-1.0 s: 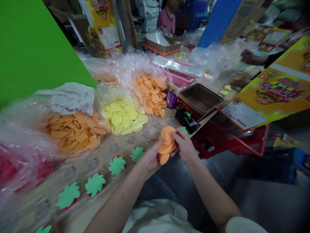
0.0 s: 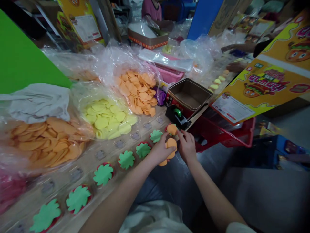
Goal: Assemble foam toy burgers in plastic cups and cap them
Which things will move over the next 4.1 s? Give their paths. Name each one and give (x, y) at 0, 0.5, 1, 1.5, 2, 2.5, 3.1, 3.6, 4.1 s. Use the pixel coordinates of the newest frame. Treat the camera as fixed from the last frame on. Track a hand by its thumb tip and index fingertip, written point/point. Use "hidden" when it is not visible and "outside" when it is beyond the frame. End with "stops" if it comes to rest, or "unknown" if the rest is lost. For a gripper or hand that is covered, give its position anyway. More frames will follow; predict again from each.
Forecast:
stack of orange foam discs: (169, 151) (141, 170) (155, 162) (137, 179) (137, 177) (143, 171) (157, 164) (131, 179) (127, 190)
orange foam disc: hidden (163, 131) (157, 136) (156, 135) (159, 135) stops
orange foam disc: hidden hidden hidden hidden hidden hidden hidden (142, 159) (141, 148)
left hand: (177, 149)/(169, 136) (149, 162)/(148, 154) (165, 160)/(154, 141) (145, 171)/(145, 161) (143, 171)/(144, 160) (150, 167)/(145, 149) (165, 163)/(154, 142) (133, 174)/(135, 165) (127, 179)/(127, 165)
right hand: (182, 141)/(179, 132) (163, 133)/(163, 130) (169, 148)/(162, 141) (153, 140)/(155, 131) (162, 131)/(158, 135) (156, 136)/(156, 129) (166, 142)/(161, 134) (143, 160)/(144, 159) (143, 152)/(140, 149)

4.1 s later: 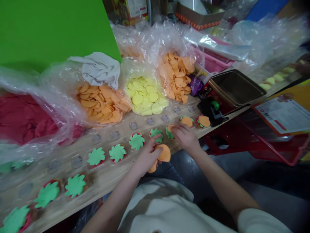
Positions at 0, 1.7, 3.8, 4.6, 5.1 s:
stack of orange foam discs: (161, 156) (150, 163) hidden hidden hidden
orange foam disc: hidden hidden hidden (113, 158) (117, 153)
left hand: (163, 147)/(161, 137) (155, 158)/(150, 137) unknown
right hand: (176, 131)/(173, 128) (159, 136)/(158, 132) (138, 139)/(128, 135) (109, 156)/(112, 152) (117, 153)/(114, 149)

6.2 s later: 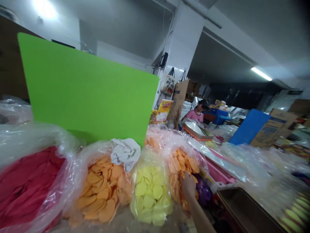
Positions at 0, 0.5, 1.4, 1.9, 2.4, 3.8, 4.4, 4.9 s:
left hand: (112, 205)/(125, 181) outside unknown
right hand: (184, 177)/(183, 174) (186, 174)/(183, 174) outside outside unknown

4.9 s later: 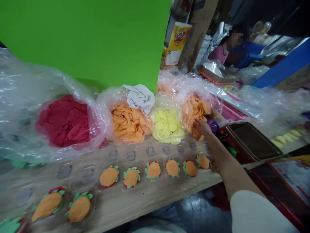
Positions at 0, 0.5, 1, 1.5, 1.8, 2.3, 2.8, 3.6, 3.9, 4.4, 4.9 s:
stack of orange foam discs: (198, 124) (199, 118) (72, 216) outside outside outside hidden outside outside hidden hidden
right hand: (196, 125)/(196, 121) (202, 119)/(198, 120) (86, 213)/(79, 191) outside outside outside outside outside outside outside outside

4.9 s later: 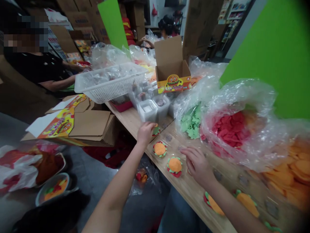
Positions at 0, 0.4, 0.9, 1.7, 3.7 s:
orange foam disc: (154, 128) (155, 129) (157, 140) hidden hidden
left hand: (155, 130)/(157, 127) (153, 141)/(155, 134) (111, 186)/(132, 170) unknown
right hand: (189, 160)/(181, 154) (193, 162)/(184, 156) (261, 221)/(248, 201) outside/(121, 224) outside

